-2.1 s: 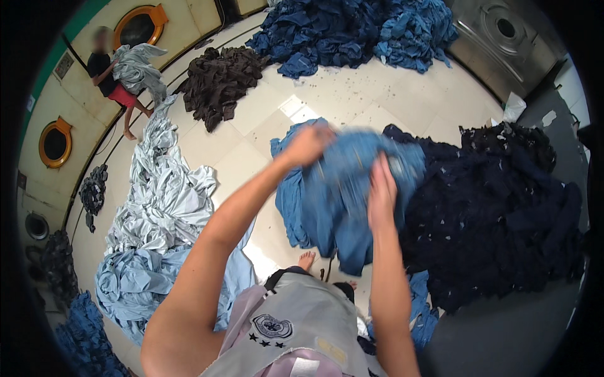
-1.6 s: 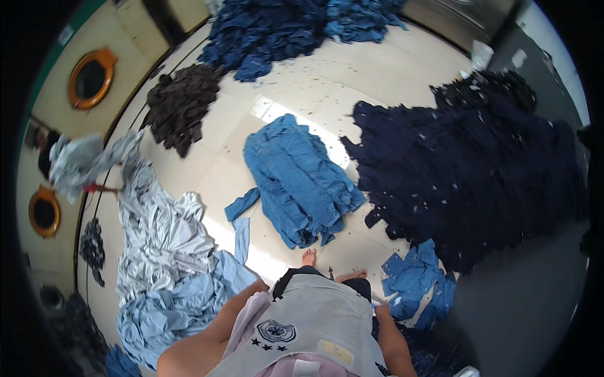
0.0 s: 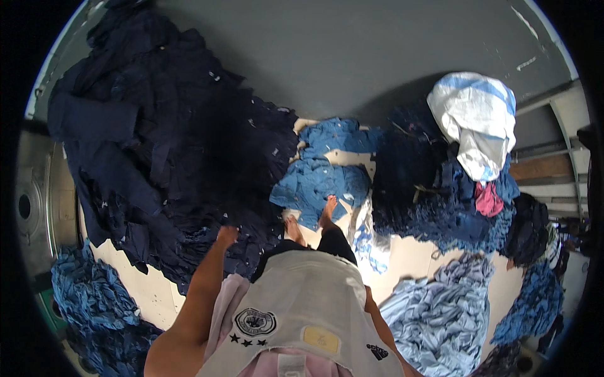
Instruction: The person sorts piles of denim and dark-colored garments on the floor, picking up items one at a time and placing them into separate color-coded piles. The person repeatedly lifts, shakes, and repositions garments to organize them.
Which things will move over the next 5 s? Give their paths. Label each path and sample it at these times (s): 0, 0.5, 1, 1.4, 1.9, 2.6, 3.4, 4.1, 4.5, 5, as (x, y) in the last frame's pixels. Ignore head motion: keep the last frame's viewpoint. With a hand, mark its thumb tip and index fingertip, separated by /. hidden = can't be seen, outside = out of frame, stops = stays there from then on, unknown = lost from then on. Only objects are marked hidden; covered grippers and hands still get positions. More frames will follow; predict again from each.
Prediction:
blue denim jeans: (314, 191) (314, 191) (314, 191) (323, 188) (270, 206) (332, 221) (342, 228) (336, 255) (338, 256) (341, 252)
blue denim jeans: (351, 185) (351, 185) (351, 185) (354, 184) (357, 212) (356, 189) (361, 201) (358, 214) (358, 217) (356, 211)
blue denim jeans: (297, 175) (297, 175) (297, 175) (297, 175) (297, 175) (297, 175) (297, 175) (297, 175) (306, 188) (310, 189)
left hand: (237, 233)/(235, 233) (279, 239)/(277, 240) (335, 194)/(333, 183) (319, 197)/(314, 196) (255, 210)/(250, 214) (354, 258)/(352, 256) (350, 240)/(350, 251) (336, 186)/(334, 183) (320, 193)/(321, 190) (300, 184)/(299, 178)
right hand: (357, 284)/(355, 282) (366, 253)/(366, 253) (349, 214)/(351, 204) (353, 205)/(356, 201) (380, 246)/(379, 245) (360, 239)/(360, 240) (350, 243)/(359, 248) (354, 282)/(364, 285) (353, 285)/(363, 289) (359, 275)/(367, 277)

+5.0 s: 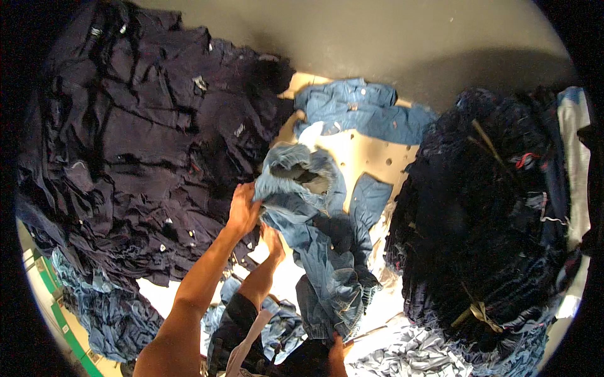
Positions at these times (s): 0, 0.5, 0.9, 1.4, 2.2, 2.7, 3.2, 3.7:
blue denim jeans: (326, 287) (338, 307) (331, 331) (360, 347) outside outside (241, 371) hidden
blue denim jeans: (361, 245) (346, 280) outside outside outside outside hidden hidden
blue denim jeans: (297, 190) (266, 290) (266, 291) (237, 331) (278, 349) (232, 356) (246, 333) (246, 333)
left hand: (262, 202)/(263, 190) (248, 356)/(261, 327) (238, 353)/(235, 327) outside outside outside outside (271, 376)/(273, 373)
right hand: (335, 336)/(348, 336) (334, 348)/(342, 337) outside/(342, 371) outside outside outside (328, 371)/(334, 363) (353, 357)/(355, 351)

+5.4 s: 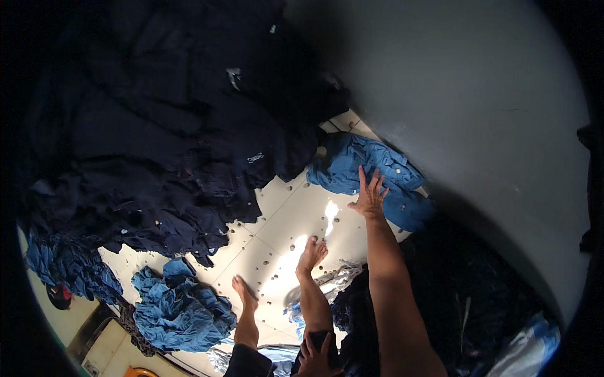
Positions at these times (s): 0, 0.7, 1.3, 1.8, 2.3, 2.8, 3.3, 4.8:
blue denim jeans: (368, 174) (329, 232) (222, 361) outside outside outside outside outside
left hand: (345, 370)/(330, 335) (330, 357)/(320, 333) outside/(216, 364) outside outside outside outside unknown
right hand: (351, 205)/(364, 168) (337, 257)/(344, 239) outside outside unknown

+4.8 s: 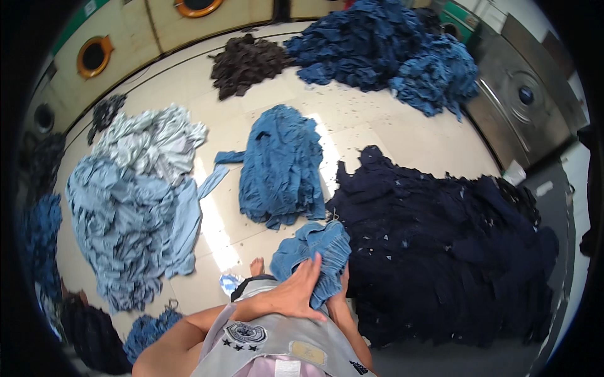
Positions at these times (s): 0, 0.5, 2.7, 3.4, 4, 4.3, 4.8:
blue denim jeans: (302, 259) (257, 211) (288, 161) stops
left hand: (321, 307)/(314, 253) (241, 209)/(244, 203) (153, 206)/(155, 209) (165, 204)/(165, 206) (168, 131)/(169, 135) (160, 123)/(159, 125) (201, 94)/(200, 98)
right hand: (332, 267)/(335, 251) (342, 246)/(348, 234) (260, 175)/(259, 178) (245, 171)/(247, 172) (238, 129)/(239, 133) (215, 144)/(214, 146) (225, 121)/(225, 125)

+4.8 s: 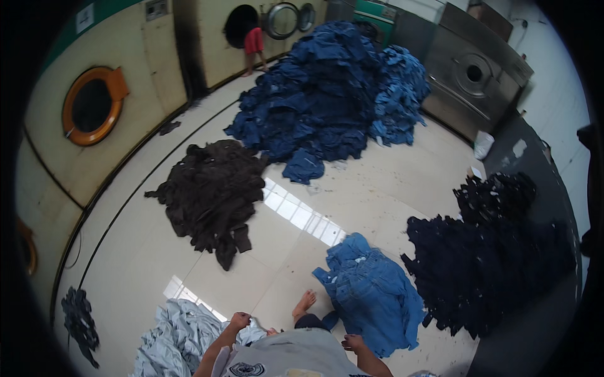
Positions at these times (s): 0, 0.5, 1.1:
left hand: (249, 316)/(249, 319) (251, 284)/(248, 285) (271, 146)/(270, 152)
right hand: (345, 337)/(344, 337) (362, 298)/(361, 298) (384, 238)/(384, 232)

